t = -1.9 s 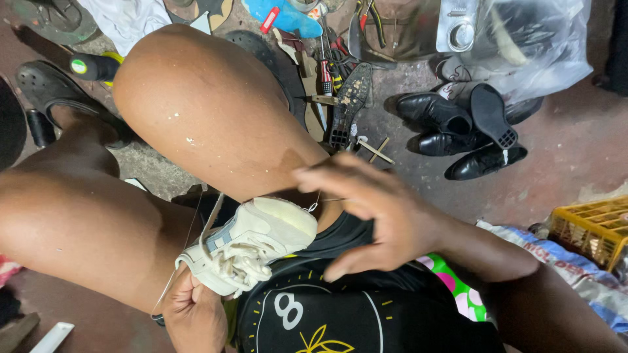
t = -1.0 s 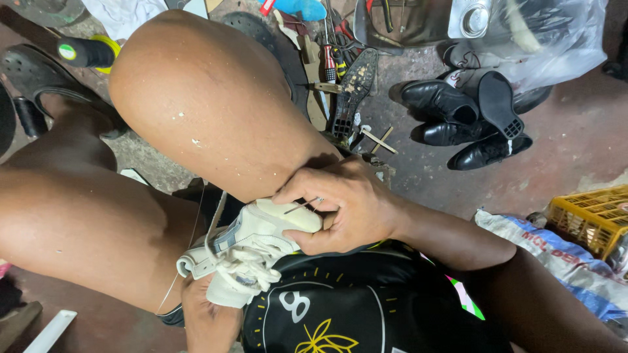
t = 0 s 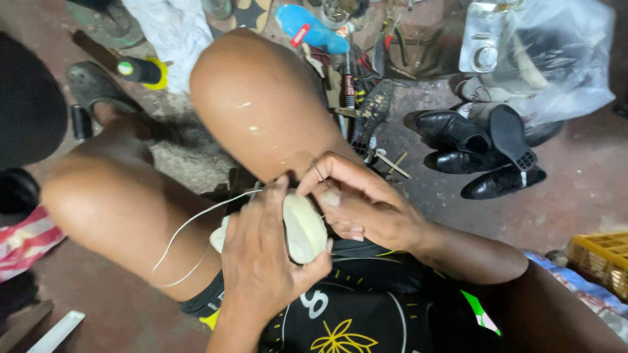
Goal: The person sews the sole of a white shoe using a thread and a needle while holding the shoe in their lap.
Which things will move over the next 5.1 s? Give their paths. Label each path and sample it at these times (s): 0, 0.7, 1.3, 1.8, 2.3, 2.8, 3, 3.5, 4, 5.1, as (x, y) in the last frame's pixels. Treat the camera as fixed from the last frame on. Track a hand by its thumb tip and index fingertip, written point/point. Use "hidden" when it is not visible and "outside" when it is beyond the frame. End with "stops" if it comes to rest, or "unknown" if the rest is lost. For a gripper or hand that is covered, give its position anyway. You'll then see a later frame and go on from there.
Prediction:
white sneaker with grey-blue stripes: (292, 230) (234, 266) (239, 266) (239, 260) (271, 236) (313, 225) (315, 226) (318, 222) (286, 233) (266, 230)
brass-handled sewing awl: (322, 179) (283, 215) (241, 253) (256, 257) (300, 227) (350, 224) hidden hidden hidden (337, 231)
white sewing thread: (182, 230) (281, 200) (285, 188) (299, 190) (156, 258) (194, 229) (195, 225) (195, 228) (164, 266) (164, 273)
left hand: (327, 240)/(278, 176) (201, 298)/(260, 191) (220, 302)/(262, 196) (254, 300)/(249, 198) (268, 246)/(268, 182) (332, 244)/(326, 197) (337, 243)/(330, 199) (345, 237)/(335, 192) (218, 255)/(221, 246) (326, 245)/(317, 219)
right hand: (327, 199)/(308, 198) (343, 190)/(328, 160) (288, 248)/(248, 244) (300, 262)/(266, 251) (345, 244)/(306, 228) (381, 230)/(358, 220) (383, 236)/(358, 222) (374, 228)/(357, 218) (389, 232)/(367, 220) (374, 240)/(337, 225)

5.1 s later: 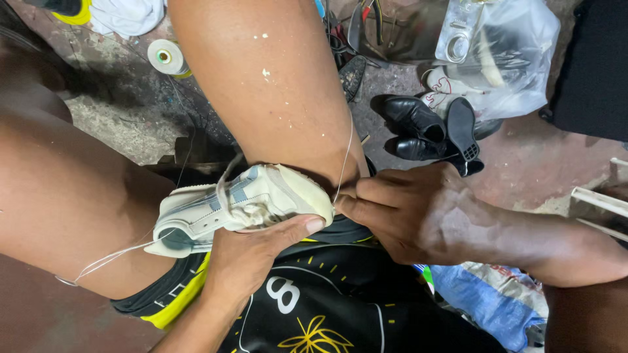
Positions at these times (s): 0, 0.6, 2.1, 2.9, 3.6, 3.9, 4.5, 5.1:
white sneaker with grey-blue stripes: (245, 206) (247, 204) (247, 219) (255, 207) (249, 212) (246, 211) (244, 207) (235, 213)
brass-handled sewing awl: (336, 208) hidden (360, 169) (372, 160) (350, 191) stops
white sewing thread: (110, 257) (113, 256) (88, 281) (121, 268) (105, 263) (108, 263) (111, 265) (117, 257)
left hand: (316, 224)/(304, 196) (320, 218)/(314, 207) (214, 258)/(200, 234) (266, 237)/(267, 231) (253, 245)/(259, 227) (260, 241)/(267, 229) (252, 240)/(261, 223) (240, 236)/(242, 211)
right hand: (373, 218)/(339, 202) (349, 206)/(352, 205) (286, 230)/(276, 213) (268, 252)/(254, 240) (381, 198)/(359, 189) (385, 213)/(350, 193) (373, 206)/(343, 181) (345, 212)/(383, 190)

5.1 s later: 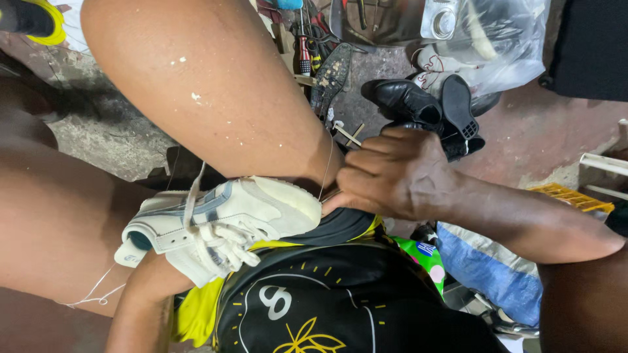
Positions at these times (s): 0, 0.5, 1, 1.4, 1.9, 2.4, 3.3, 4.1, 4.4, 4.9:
white sneaker with grey-blue stripes: (224, 224) (210, 230) (216, 221) (222, 215) (219, 218) (220, 220) (229, 222) (240, 211) (219, 221) (216, 223)
brass-handled sewing awl: (330, 196) (364, 174) (353, 187) (343, 199) (367, 185) (361, 188) (349, 195) (356, 184) (341, 192) (334, 179)
white sewing thread: (98, 286) (335, 193) (355, 210) (321, 217) (337, 219) (337, 227) (94, 318) (181, 271) (93, 285) (53, 323)
left hand: (231, 246)/(231, 220) (183, 247)/(170, 227) (334, 219)/(334, 198) (319, 228)/(331, 181) (349, 236)/(334, 152) (360, 232)/(342, 147) (250, 299)/(240, 265) (162, 296)/(174, 296) (170, 275)/(159, 269) outside
right hand: (327, 215)/(364, 187) (364, 186)/(410, 153) (358, 241)/(372, 196) (340, 202)/(349, 196) (350, 183)/(354, 184) (460, 124)/(426, 108) (317, 231)/(311, 172) (323, 208)/(317, 158) (306, 226)/(295, 178) (307, 212)/(298, 168)

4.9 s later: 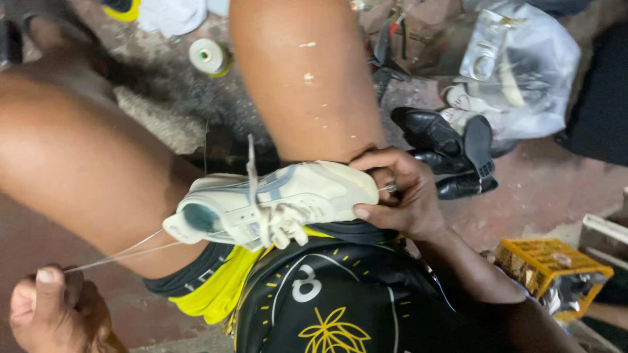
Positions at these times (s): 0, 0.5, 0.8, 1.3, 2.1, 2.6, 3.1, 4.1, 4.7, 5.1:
white sneaker with grey-blue stripes: (275, 203) (294, 192) (290, 199) (264, 210) (273, 207) (266, 211) (259, 216) (317, 200) (266, 240) (266, 241)
brass-handled sewing awl: (390, 187) (405, 175) (398, 188) (408, 212) (382, 198) (375, 199) (433, 198) (431, 162) (348, 197) (277, 226)
white sewing thread: (123, 255) (177, 237) (160, 243) (377, 213) (179, 240) (164, 254) (390, 206) (165, 209) (135, 229) (133, 236)
left hand: (51, 280)/(57, 305) (141, 264)/(151, 242) (252, 229)/(253, 212) (235, 226)/(241, 214) (250, 240)/(254, 219) (232, 240)/(229, 224) (239, 234)/(237, 222) (344, 218)/(334, 149) (238, 281)/(291, 154) (232, 274)/(284, 147)
right hand: (357, 212)/(359, 171) (376, 198)/(381, 155) (368, 211)/(367, 168) (393, 254)/(380, 168) (344, 231)/(345, 177) (336, 223)/(338, 178) (444, 178)/(427, 194) (434, 138)/(423, 159) (386, 177)/(369, 156) (322, 234)/(289, 220)

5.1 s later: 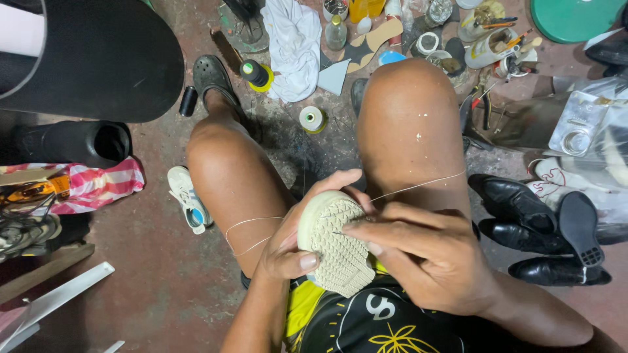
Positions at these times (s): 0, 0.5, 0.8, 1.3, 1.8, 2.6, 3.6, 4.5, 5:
white sneaker with grey-blue stripes: (334, 243) (334, 239) (343, 234) (355, 230) (394, 230) (400, 222) (356, 218) (375, 213) (376, 208)
brass-handled sewing awl: (343, 233) (338, 237) (352, 228) (376, 229) (421, 236) hidden (459, 185) hidden hidden
white sewing thread: (245, 224) (243, 225) (246, 217) (253, 208) (281, 193) (282, 185) (234, 216) (291, 250) (290, 239)
left hand: (309, 260)/(353, 174) (328, 273)/(351, 178) (338, 254)/(354, 173) (361, 238)/(368, 184) (409, 244)/(407, 191) (420, 235)/(416, 183) (337, 251)/(334, 257) (270, 276)/(265, 276) (258, 252)/(259, 246)
right hand: (379, 246)/(353, 228) (378, 250)/(347, 232) (388, 256)/(361, 231) (417, 249)/(391, 226) (452, 262)/(435, 232) (448, 240)/(429, 220) (470, 224)/(474, 207) (417, 205)/(431, 213) (416, 199)/(427, 208)

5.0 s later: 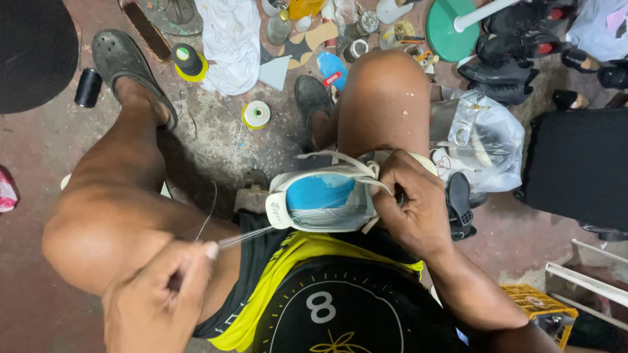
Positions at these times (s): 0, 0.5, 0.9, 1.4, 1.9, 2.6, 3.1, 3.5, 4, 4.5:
white sneaker with grey-blue stripes: (339, 194) (332, 186) (311, 187) (278, 224) (267, 226) (265, 222) (261, 220) (263, 222) stops
brass-handled sewing awl: hidden hidden (410, 160) (390, 177) (374, 190) hidden hidden hidden hidden (372, 194)
white sewing thread: (243, 236) (317, 202) (331, 198) (344, 195) (352, 193) (363, 191) (360, 191) (358, 194) (358, 197) (361, 192)
left hand: (206, 256)/(206, 249) (318, 203)/(310, 199) (268, 229)/(278, 234) (280, 245)/(287, 238) (266, 255)/(274, 241) (272, 250)/(279, 241) (270, 247)/(275, 238) (268, 250)/(272, 238) (266, 250)/(269, 241) (267, 247)/(275, 244)
right hand: (374, 183)/(385, 191) (358, 189)/(370, 193) (326, 206)/(337, 203) (412, 217)/(412, 201) (394, 199)/(379, 188) (402, 212)/(374, 185) (392, 213)/(371, 189) (395, 213)/(374, 188) (392, 202)/(386, 187) (368, 205)/(398, 189)

